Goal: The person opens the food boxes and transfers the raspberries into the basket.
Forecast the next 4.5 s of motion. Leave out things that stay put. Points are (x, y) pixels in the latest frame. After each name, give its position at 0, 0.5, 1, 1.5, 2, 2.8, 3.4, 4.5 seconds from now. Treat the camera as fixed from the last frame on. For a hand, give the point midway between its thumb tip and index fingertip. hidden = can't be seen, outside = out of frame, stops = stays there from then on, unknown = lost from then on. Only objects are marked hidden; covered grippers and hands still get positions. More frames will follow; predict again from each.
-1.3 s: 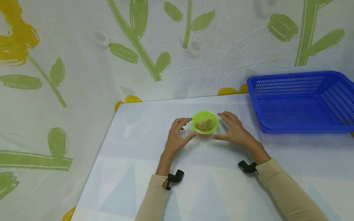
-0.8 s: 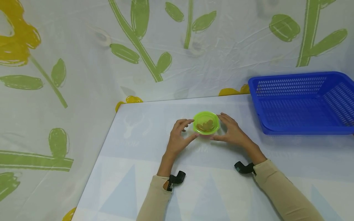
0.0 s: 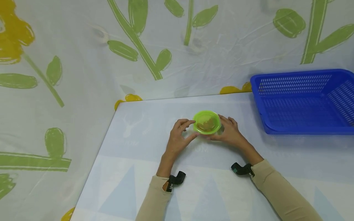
round green plastic lid: (207, 122) (207, 122) (208, 122) (208, 122) (208, 120) (200, 115) (183, 108) (181, 116)
left hand: (196, 129) (197, 131) (196, 131) (196, 130) (195, 128) (187, 122) (178, 120) (176, 124)

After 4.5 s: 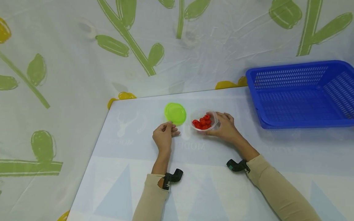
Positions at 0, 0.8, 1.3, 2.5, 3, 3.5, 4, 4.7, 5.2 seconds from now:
left hand: (170, 122) (168, 122) (167, 123) (185, 117) (190, 117) stops
right hand: (206, 124) (205, 124) (205, 124) (205, 124) (205, 124) (209, 121) (209, 117) (204, 123) (204, 124)

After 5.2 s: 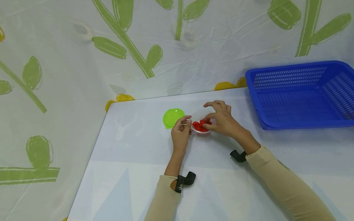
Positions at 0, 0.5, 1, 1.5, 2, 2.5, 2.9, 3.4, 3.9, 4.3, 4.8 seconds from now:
red raspberry: (202, 122) (203, 118) (209, 112) (222, 106) (237, 100) (250, 95) (257, 92) (264, 86) (270, 80) (269, 78) (265, 77)
right hand: (203, 126) (205, 121) (210, 115) (223, 110) (240, 104) (252, 98) (259, 95) (267, 90) (273, 81) (270, 79) (264, 80)

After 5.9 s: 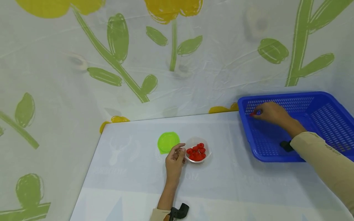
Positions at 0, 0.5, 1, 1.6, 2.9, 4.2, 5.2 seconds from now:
right hand: (253, 117) (251, 118) (250, 119) (251, 113) (232, 124) (208, 141) (198, 150)

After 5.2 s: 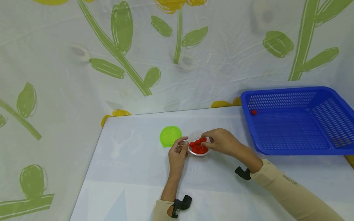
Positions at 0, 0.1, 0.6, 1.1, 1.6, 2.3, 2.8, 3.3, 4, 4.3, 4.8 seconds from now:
red raspberry: hidden hidden hidden hidden hidden (192, 143) (195, 140) (203, 136) (215, 131) (219, 128) (226, 124)
right hand: (201, 143) (200, 144) (197, 146) (195, 146) (192, 147) (192, 146) (195, 143) (203, 139) (215, 134) (220, 132) (227, 127)

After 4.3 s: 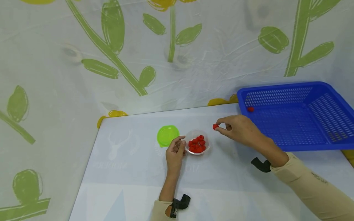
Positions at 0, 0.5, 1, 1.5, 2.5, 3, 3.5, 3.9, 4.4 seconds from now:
red raspberry: (216, 127) (223, 122) (231, 118) (238, 115) (253, 109) (260, 105) (262, 101) stops
right hand: (216, 130) (223, 126) (232, 121) (241, 117) (256, 111) (262, 106) (263, 102) stops

